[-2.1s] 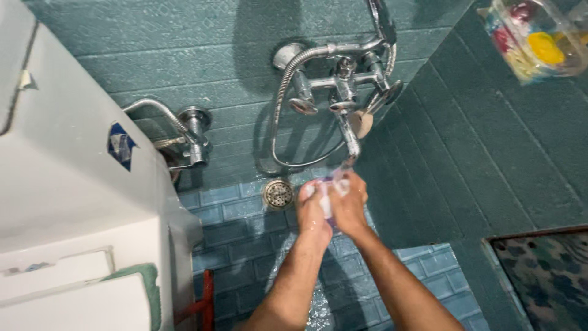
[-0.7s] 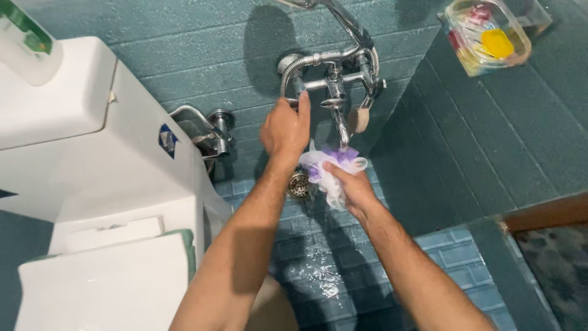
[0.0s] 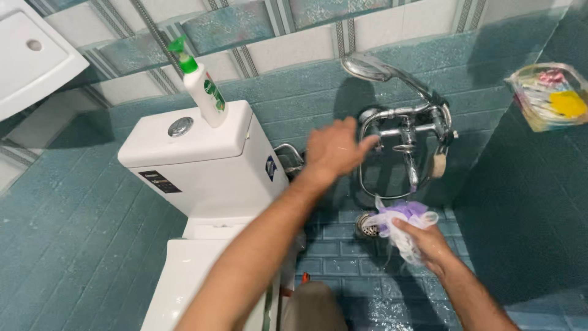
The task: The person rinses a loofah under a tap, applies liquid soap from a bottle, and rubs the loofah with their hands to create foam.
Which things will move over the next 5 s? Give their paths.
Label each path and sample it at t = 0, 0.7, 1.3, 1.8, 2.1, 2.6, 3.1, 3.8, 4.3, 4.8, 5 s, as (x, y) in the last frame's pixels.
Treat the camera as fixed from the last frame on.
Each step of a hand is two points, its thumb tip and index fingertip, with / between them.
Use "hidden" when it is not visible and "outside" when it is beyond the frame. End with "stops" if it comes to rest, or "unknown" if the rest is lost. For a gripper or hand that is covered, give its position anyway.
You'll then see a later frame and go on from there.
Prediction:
purple and white mesh loofah: (401, 226) (373, 222) (321, 222) (229, 274) (226, 284) stops
white soap bottle with green pump: (203, 90) (208, 107) (216, 89) (224, 96) (225, 97) (310, 127) (417, 147) (460, 178) (458, 186) (463, 182) (463, 186)
left hand: (373, 138)/(347, 129) (204, 63)/(178, 47) (219, 83)/(188, 43) (233, 105)/(195, 68) (233, 114)/(208, 79) (329, 139)/(288, 112) (411, 175)/(390, 128) (353, 129)/(401, 109) (356, 133)/(406, 111) stops
right hand: (395, 222)/(393, 221) (370, 221)/(368, 214) (324, 234)/(329, 207) (238, 300)/(240, 260) (244, 320)/(235, 264) (335, 170)/(357, 131) (389, 150)/(433, 78) (421, 169)/(436, 117) (418, 183)/(430, 123) (424, 179)/(444, 117) (425, 183)/(443, 124)

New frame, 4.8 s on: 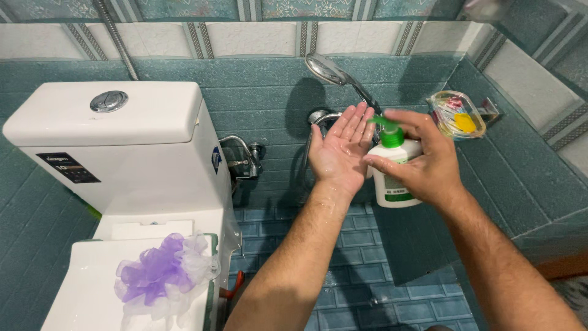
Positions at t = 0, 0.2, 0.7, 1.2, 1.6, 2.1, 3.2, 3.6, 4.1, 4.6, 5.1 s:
white soap bottle with green pump: (396, 171) (396, 174) (399, 175) (400, 175) (401, 176) (398, 178) (402, 173) (400, 178) (411, 184) stops
left hand: (311, 123)/(354, 106) (310, 124)/(354, 106) (312, 125)/(357, 106) (317, 125)/(360, 107) (318, 126)/(361, 108) (321, 130)/(364, 112) (384, 179)/(384, 172) (383, 185)/(383, 178) (314, 145)/(361, 130) (324, 147)/(372, 132) (326, 149)/(372, 134)
right hand: (370, 166)/(390, 113) (370, 170)/(389, 118) (374, 170)/(394, 119) (375, 171)/(392, 120) (375, 171)/(394, 119) (374, 173)/(393, 124) (412, 133)/(396, 144) (427, 128)/(397, 157) (421, 132)/(406, 148) (418, 133)/(403, 148) (409, 140)/(404, 147)

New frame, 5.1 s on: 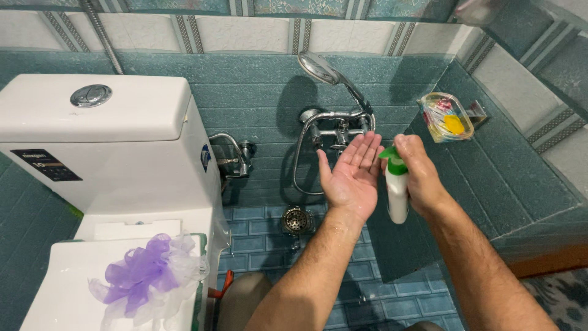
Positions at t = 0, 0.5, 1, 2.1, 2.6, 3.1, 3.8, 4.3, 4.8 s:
white soap bottle with green pump: (397, 188) (393, 189) (386, 193) (384, 197) (385, 200) (382, 200) (366, 171) (165, 56) (114, 48)
left hand: (316, 150)/(363, 136) (316, 153)/(362, 137) (322, 160)/(359, 144) (322, 164)/(356, 148) (320, 166)/(355, 147) (320, 165)/(354, 148) (281, 162)/(312, 143) (240, 177)/(267, 158) (198, 182)/(231, 162)
right hand: (399, 142)/(394, 149) (396, 144)/(393, 150) (396, 147)/(393, 154) (391, 151)/(389, 159) (384, 152)/(387, 160) (382, 155)/(386, 162) (367, 144)/(373, 131) (156, 29)/(178, 17) (139, 64)/(136, 12)

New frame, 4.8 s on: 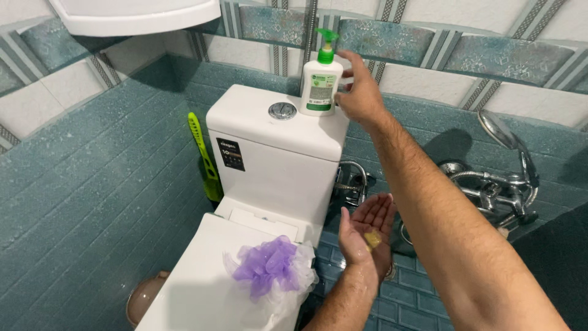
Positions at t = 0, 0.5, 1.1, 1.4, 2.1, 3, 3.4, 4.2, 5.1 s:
purple and white mesh loofah: (272, 269) (272, 269) (272, 269) (272, 269) (272, 269) (272, 269) (272, 269) (272, 269) (374, 296)
white soap bottle with green pump: (321, 85) (325, 81) (333, 106) (333, 106) (333, 106) (333, 106) hidden hidden hidden
chrome tap knob: (468, 204) (468, 204) (468, 204) (464, 205) (446, 208) (458, 212) (456, 201) stops
left hand: (340, 207)/(375, 198) (342, 210)/(375, 202) (388, 243)/(418, 239) (401, 260)/(430, 258) (404, 262)/(429, 259) (407, 263)/(430, 259) (386, 251)/(408, 243) (352, 258)/(377, 240) (363, 274)/(378, 265)
right hand: (328, 98)/(340, 58) (311, 87)/(342, 53) (477, 204)/(487, 193) (456, 207)/(461, 203) (476, 264)/(472, 265) (450, 207)/(466, 216) (441, 250)/(442, 234) (373, 329)/(373, 275) (386, 326)/(383, 292)

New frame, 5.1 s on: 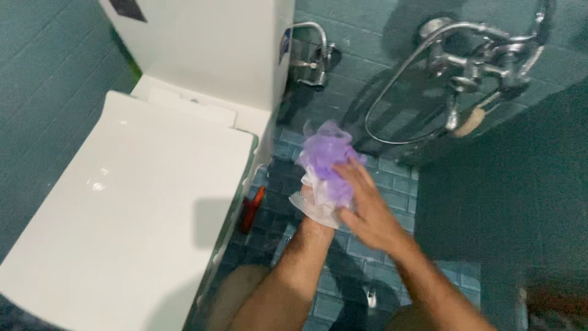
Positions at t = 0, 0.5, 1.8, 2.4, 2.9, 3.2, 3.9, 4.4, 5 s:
purple and white mesh loofah: (328, 172) (405, 220) (415, 193) (416, 190) (425, 184) (421, 192) (437, 188) (438, 189) (446, 196)
left hand: (320, 155)/(337, 147) (443, 218)/(436, 196) (405, 175)/(407, 178) (412, 175)/(413, 171) (411, 177)/(416, 167) (401, 168)/(411, 171) (432, 195)/(430, 171) (430, 193)/(430, 165) (442, 209)/(446, 174)
right hand: (338, 200)/(339, 168) (411, 200)/(395, 189) (417, 191)/(412, 177) (420, 177)/(423, 170) (422, 177)/(425, 162) (434, 180)/(432, 171) (447, 173)/(433, 168) (445, 171)/(436, 166) (437, 183)/(441, 173)

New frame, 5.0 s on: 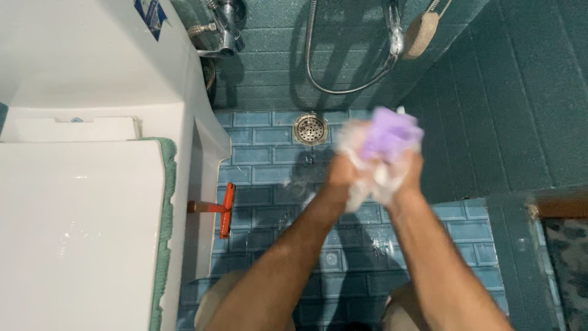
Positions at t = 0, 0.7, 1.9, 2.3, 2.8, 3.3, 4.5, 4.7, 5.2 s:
purple and white mesh loofah: (383, 149) (345, 145) (385, 149) (357, 143) (333, 155) (331, 152) (381, 129) (371, 128) (351, 120)
left hand: (384, 164)/(380, 123) (323, 120)/(333, 108) (383, 159)/(379, 140) (343, 127)/(346, 113) (336, 128)/(343, 117) (330, 122)/(334, 110) (338, 111)/(338, 113) (361, 137)/(354, 115) (304, 115)/(309, 104)
right hand: (382, 135)/(385, 121) (364, 150)/(383, 113) (392, 133)/(404, 116) (358, 141)/(363, 120) (333, 161)/(335, 144) (327, 177)/(325, 165) (399, 137)/(396, 103) (397, 139)/(394, 96) (411, 128)/(402, 124)

